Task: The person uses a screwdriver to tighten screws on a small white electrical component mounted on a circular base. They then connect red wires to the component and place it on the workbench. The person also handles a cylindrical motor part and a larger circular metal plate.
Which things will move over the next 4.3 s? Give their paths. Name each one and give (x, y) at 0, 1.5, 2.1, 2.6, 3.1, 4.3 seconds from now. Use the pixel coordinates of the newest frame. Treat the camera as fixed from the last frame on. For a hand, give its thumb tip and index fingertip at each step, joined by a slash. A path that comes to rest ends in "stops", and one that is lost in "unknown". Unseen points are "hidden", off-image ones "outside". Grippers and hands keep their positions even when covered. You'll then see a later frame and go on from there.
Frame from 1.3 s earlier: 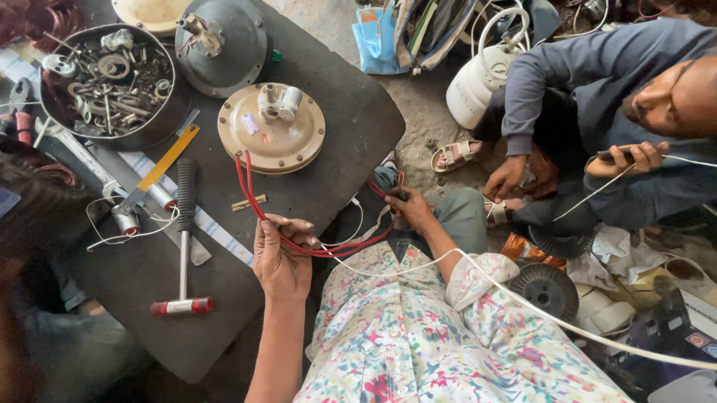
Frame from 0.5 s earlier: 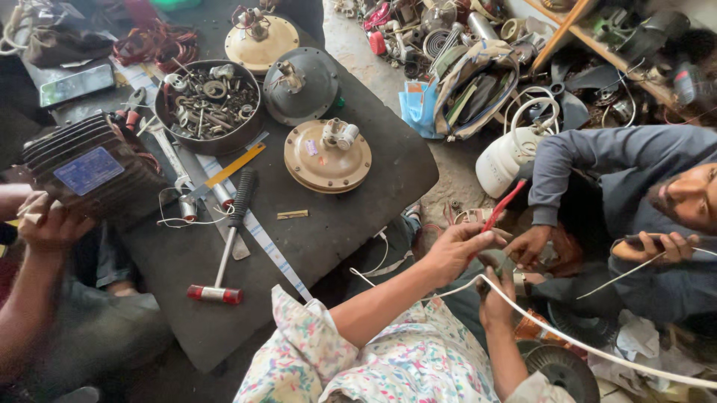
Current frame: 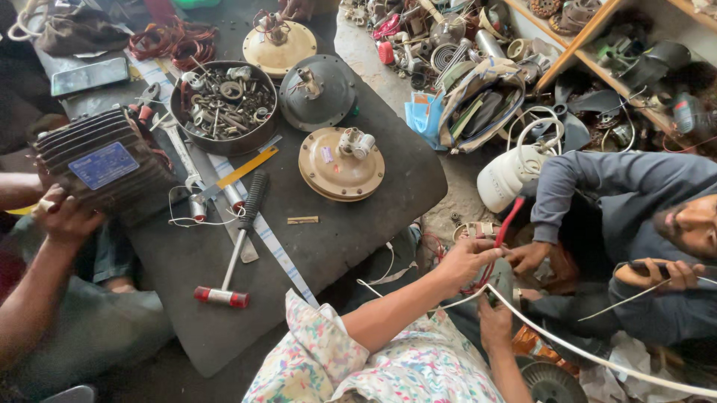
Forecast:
red wires: (497, 244) (416, 218) stops
beige fan motor with white component: (341, 163) (340, 173) (348, 183) (369, 188) (372, 192) outside
left hand: (507, 249)/(514, 247) (310, 178)/(313, 157) (313, 180)/(323, 159) (353, 154)/(368, 145) (325, 131)/(356, 131) (346, 144)/(372, 145)
right hand: (473, 274)/(476, 267) (401, 165)/(398, 147) (389, 172)/(383, 166) (405, 176)/(394, 168) (412, 180)/(398, 181) outside

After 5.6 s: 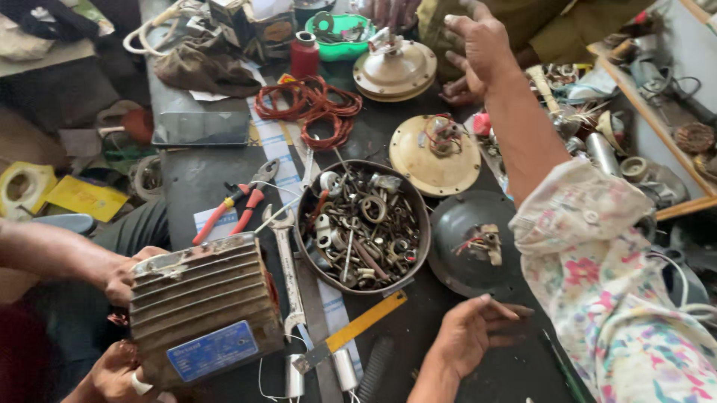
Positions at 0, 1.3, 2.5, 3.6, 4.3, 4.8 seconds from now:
dark grey fan motor: (479, 244) (479, 261) outside outside outside outside
left hand: (485, 293)/(511, 316) (372, 282)/(413, 319) (519, 387)/(540, 337) (525, 375)/(533, 337) (345, 334)/(336, 311) (351, 325)/(341, 287)
right hand: outside (503, 264)/(519, 241) outside outside outside outside

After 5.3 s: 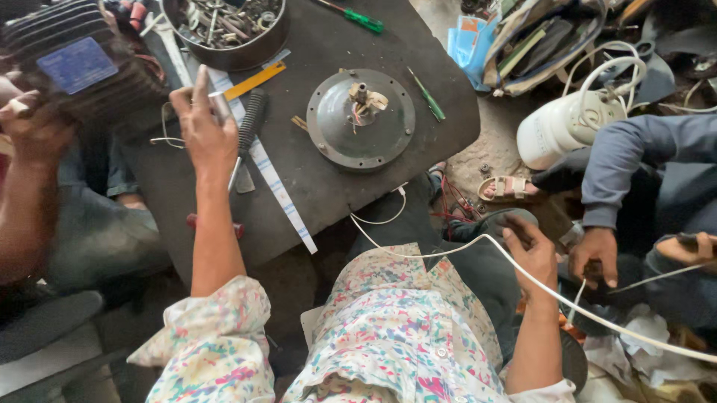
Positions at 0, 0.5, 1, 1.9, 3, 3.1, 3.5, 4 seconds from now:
silver cylindrical capacitor with white leads: (221, 107) (403, 223) (410, 155) (388, 116) (382, 100) stops
left hand: (222, 99)/(200, 58) (398, 241)/(386, 171) (359, 105)/(347, 49) (371, 97)/(358, 61) (372, 96)/(351, 62) (371, 96)/(351, 63) (369, 96)/(351, 64) (384, 130)/(358, 70)
right hand: (504, 229)/(505, 214) (408, 233)/(404, 199) (412, 157)/(419, 140) (380, 128)/(401, 123) (378, 116)/(393, 109) (385, 115)/(395, 107) (384, 110)/(392, 103) (416, 138)/(415, 128)

